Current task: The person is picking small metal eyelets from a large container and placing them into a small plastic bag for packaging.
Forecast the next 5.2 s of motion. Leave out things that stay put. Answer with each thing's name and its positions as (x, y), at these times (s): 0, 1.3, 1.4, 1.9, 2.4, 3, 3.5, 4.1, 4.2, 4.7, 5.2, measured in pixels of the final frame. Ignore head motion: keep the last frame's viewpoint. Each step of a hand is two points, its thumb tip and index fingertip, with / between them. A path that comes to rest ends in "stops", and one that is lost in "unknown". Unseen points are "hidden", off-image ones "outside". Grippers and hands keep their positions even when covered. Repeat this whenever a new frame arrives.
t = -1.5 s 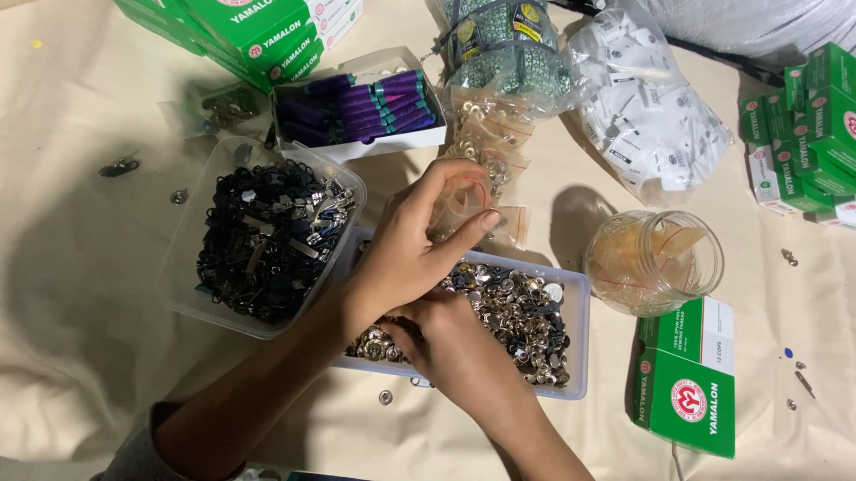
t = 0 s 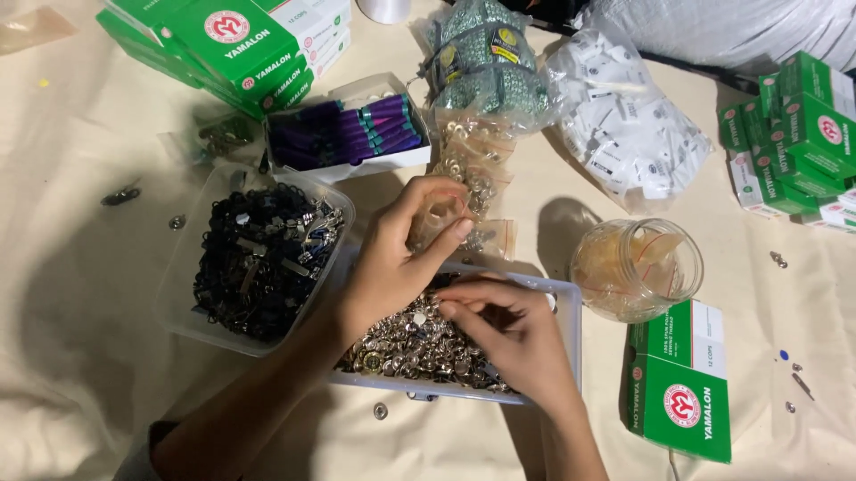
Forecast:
small clear plastic zip bag: (440, 219) (422, 232) (423, 230) (449, 236) (439, 221) (443, 211) (443, 212) (434, 214) (432, 212) (427, 210) (419, 206)
left hand: (467, 225)/(462, 194) (439, 198)/(452, 180) (432, 205)/(449, 182) (471, 230)/(470, 216) (429, 199)/(468, 186) (428, 194)/(428, 173) (428, 198)/(463, 187) (411, 189)/(448, 179) (411, 190)/(448, 181) (391, 180)/(440, 184) (387, 185)/(439, 173)
right hand: (443, 306)/(435, 296) (406, 341)/(392, 327) (386, 344)/(386, 333) (381, 351)/(381, 338) (391, 346)/(387, 334) (422, 286)/(431, 279) (422, 293)/(424, 287) (436, 286)/(430, 285) (434, 291)/(428, 281) (412, 282)/(416, 292) (425, 287)/(412, 283)

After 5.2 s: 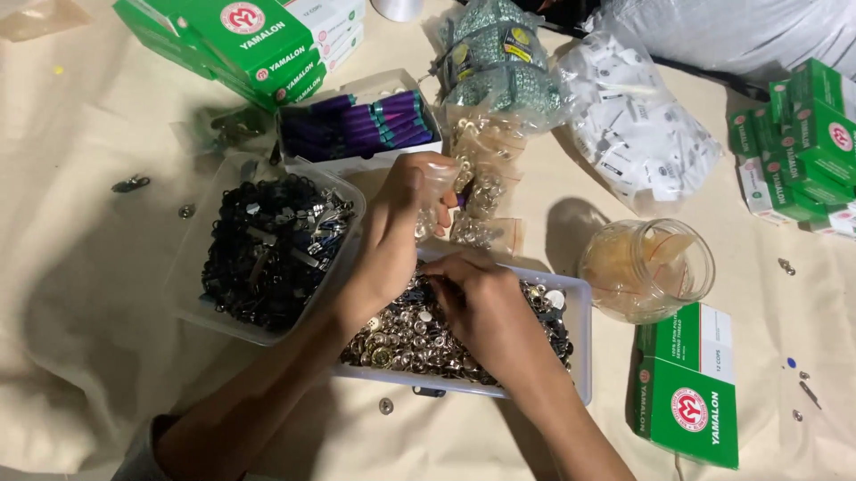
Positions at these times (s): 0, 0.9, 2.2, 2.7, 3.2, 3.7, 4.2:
small clear plastic zip bag: (432, 198) (464, 205) (449, 207) (471, 245) (468, 226) (461, 214) (463, 216)
left hand: (403, 174)/(452, 166) (452, 201)/(480, 189) (430, 184)/(460, 168) (499, 267)/(505, 228) (481, 223)/(495, 211) (457, 204)/(484, 201) (463, 211)/(487, 201)
right hand: (435, 280)/(421, 276) (496, 275)/(493, 266) (424, 281)/(431, 282) (528, 248)/(528, 238) (509, 260)/(508, 256) (404, 353)/(398, 333) (402, 341)/(396, 329)

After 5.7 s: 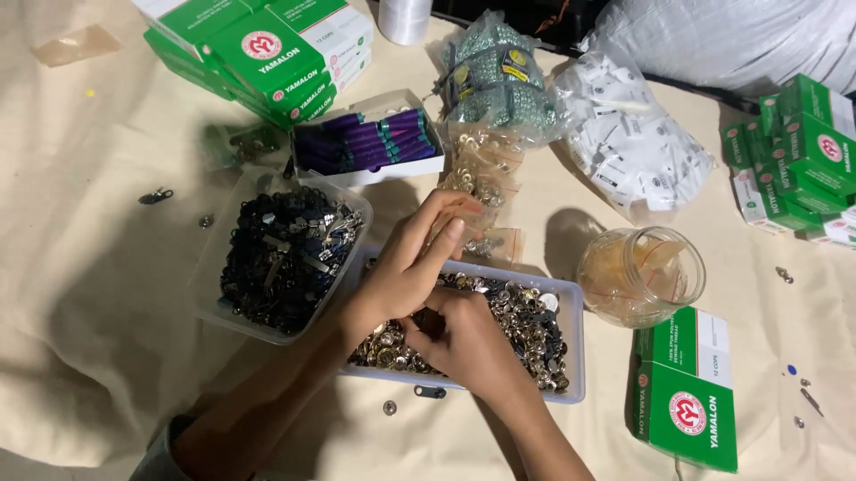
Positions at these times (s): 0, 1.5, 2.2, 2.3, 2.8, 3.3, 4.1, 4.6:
small clear plastic zip bag: (461, 227) (474, 262) (485, 256) (485, 250) (478, 236) (499, 265) (484, 284) (483, 286)
left hand: (457, 223)/(482, 207) (501, 290)/(512, 234) (501, 277)/(511, 228) (496, 263)/(511, 227) (476, 245)/(500, 213) (518, 297)/(526, 253) (497, 310)/(507, 275) (498, 311)/(505, 282)
right hand: (404, 326)/(413, 331) (514, 256)/(507, 270) (522, 252)/(512, 254) (527, 250)/(526, 235) (520, 278)/(509, 278) (533, 334)/(526, 341) (533, 317)/(523, 298) (511, 324)/(510, 314)

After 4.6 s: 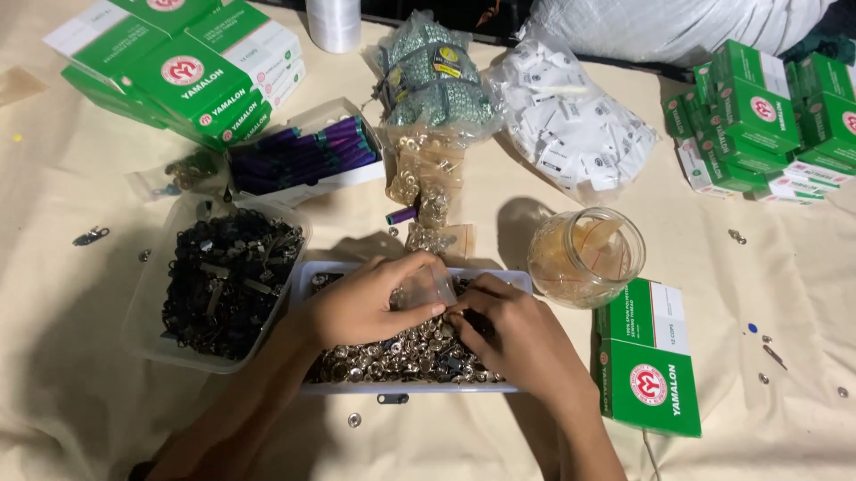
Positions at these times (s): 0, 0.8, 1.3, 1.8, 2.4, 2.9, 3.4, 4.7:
small clear plastic zip bag: (424, 287) (420, 287) (419, 294) (418, 292) (419, 291) (421, 296) (414, 281) (413, 270)
left hand: (440, 310)/(447, 281) (438, 303)/(443, 279) (438, 337)/(436, 286) (429, 315)/(436, 286) (439, 316)/(440, 282) (440, 324)/(451, 281) (438, 302)/(439, 264) (435, 291)/(437, 255)
right hand: (455, 321)/(456, 312) (441, 326)/(448, 311) (466, 323)/(466, 296) (438, 319)/(446, 310) (462, 290)/(450, 282) (456, 294)/(456, 276) (442, 317)/(446, 305) (458, 321)/(458, 310)

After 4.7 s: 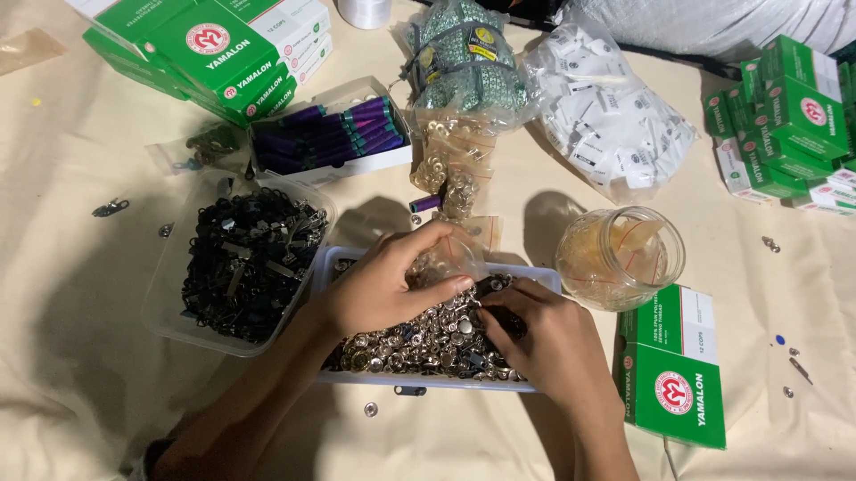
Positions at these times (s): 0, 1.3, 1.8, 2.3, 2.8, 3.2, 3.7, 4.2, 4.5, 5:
small clear plastic zip bag: (445, 263) (445, 256) (434, 242) (436, 245) (435, 244) (437, 245) (437, 246) (436, 246) (434, 243) (437, 250)
left hand: (467, 286)/(471, 248) (468, 278)/(475, 255) (456, 260)/(456, 240) (453, 262)/(460, 232) (459, 261)/(456, 242) (460, 263)/(454, 245) (460, 265)/(456, 245) (460, 266)/(460, 243) (456, 261)/(456, 241) (458, 266)/(464, 230)
right hand: (485, 317)/(485, 305) (489, 281)/(483, 284) (430, 311)/(425, 297) (422, 308)/(420, 303) (445, 341)/(424, 333) (422, 336)/(420, 334) (415, 336)/(410, 325) (416, 332)/(412, 326) (422, 313)/(420, 307) (491, 283)/(480, 280)

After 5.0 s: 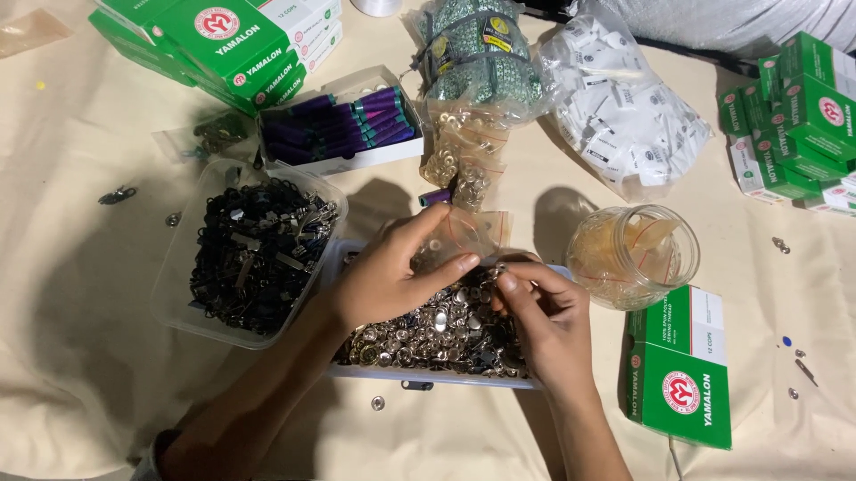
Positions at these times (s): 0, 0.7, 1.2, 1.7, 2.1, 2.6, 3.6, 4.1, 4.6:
small clear plastic zip bag: (452, 244) (458, 269) (455, 248) (457, 257) (459, 251) (415, 216) (442, 216) (444, 224) (448, 227)
left hand: (474, 261)/(479, 225) (480, 290)/(485, 252) (474, 268)/(476, 226) (476, 280)/(480, 239) (477, 275)/(485, 241) (440, 207)/(434, 209) (449, 219)/(469, 193) (455, 226)/(474, 201) (446, 224)/(474, 202)
right hand: (504, 279)/(493, 275) (493, 273)/(490, 262) (519, 267)/(503, 260) (517, 282)/(525, 258) (525, 291)/(506, 258) (397, 343)/(394, 322) (427, 334)/(427, 316) (411, 337)/(412, 330) (478, 281)/(463, 269)

